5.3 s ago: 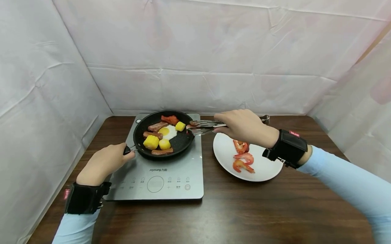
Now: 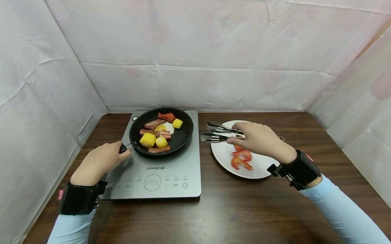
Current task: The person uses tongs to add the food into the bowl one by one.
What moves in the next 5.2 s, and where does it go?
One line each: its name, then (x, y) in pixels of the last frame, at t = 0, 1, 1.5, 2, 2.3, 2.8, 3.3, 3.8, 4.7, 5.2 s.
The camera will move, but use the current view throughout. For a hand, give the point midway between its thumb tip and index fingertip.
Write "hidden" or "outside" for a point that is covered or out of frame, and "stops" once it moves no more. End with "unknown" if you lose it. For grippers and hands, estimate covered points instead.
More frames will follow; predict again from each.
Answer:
metal tongs: (238, 135) (266, 138) (267, 138) (267, 139) (267, 138) (267, 138) (266, 137) (264, 134) (227, 123) (209, 120)
small golden-brown chicken drumstick: hidden (239, 139) (239, 139) (238, 138) (237, 136) (237, 137) (237, 136) (232, 131) (197, 121) (182, 120)
right hand: (231, 136) (256, 141) (257, 140) (257, 139) (256, 138) (256, 138) (256, 138) (253, 135) (217, 124) (201, 122)

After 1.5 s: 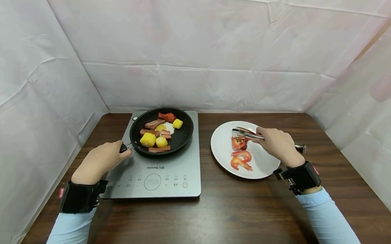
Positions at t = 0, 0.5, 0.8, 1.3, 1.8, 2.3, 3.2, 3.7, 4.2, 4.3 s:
metal tongs: (266, 139) (266, 139) (267, 138) (267, 139) (266, 138) (263, 135) (227, 123) (210, 120) (196, 122) (195, 122)
small golden-brown chicken drumstick: (239, 140) (238, 138) (237, 137) (237, 137) (236, 136) (232, 132) (197, 121) (182, 120) (171, 121) (171, 122)
right hand: (257, 141) (256, 140) (255, 139) (256, 139) (255, 138) (252, 135) (217, 125) (201, 122) (188, 123) (187, 124)

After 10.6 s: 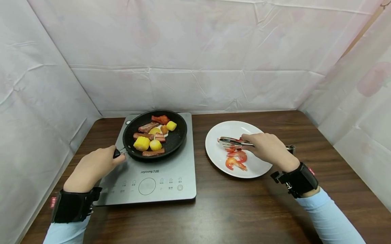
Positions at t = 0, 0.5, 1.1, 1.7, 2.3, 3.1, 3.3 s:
metal tongs: (255, 145) (255, 145) (256, 145) (256, 144) (246, 136) (214, 127) (208, 128)
red-orange shrimp: (229, 147) (229, 147) (229, 147) (229, 147) (217, 138) (187, 130) (181, 133)
right hand: (243, 148) (244, 148) (244, 148) (245, 147) (237, 139) (206, 129) (199, 130)

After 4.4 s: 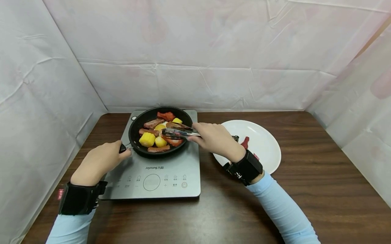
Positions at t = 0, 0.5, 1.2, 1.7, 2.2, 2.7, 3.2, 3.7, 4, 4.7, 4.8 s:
metal tongs: (199, 134) (200, 132) (200, 132) (200, 131) (202, 131) (210, 131) (213, 134) (220, 134) (231, 132) (266, 142) (269, 144)
right hand: (190, 135) (192, 133) (191, 132) (191, 131) (194, 131) (200, 130) (203, 134) (208, 134) (220, 132) (256, 145) (258, 146)

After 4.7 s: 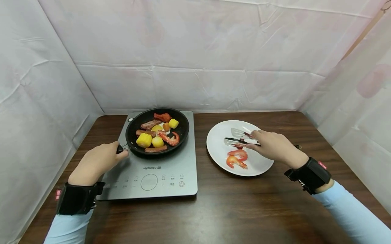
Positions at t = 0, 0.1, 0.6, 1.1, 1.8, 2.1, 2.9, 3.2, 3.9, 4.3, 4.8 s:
metal tongs: (260, 141) (263, 143) (271, 143) (273, 143) (278, 146) (276, 147) (274, 147) (274, 147) (275, 147) (272, 142) (257, 132)
dark red meat strip: (240, 143) (240, 143) (240, 143) (240, 143) (245, 141) (244, 140) (243, 139) (242, 139) (242, 139) (239, 133) (223, 122)
right hand: (251, 144) (253, 145) (259, 142) (262, 143) (268, 146) (265, 148) (265, 149) (265, 149) (266, 150) (263, 144) (248, 133)

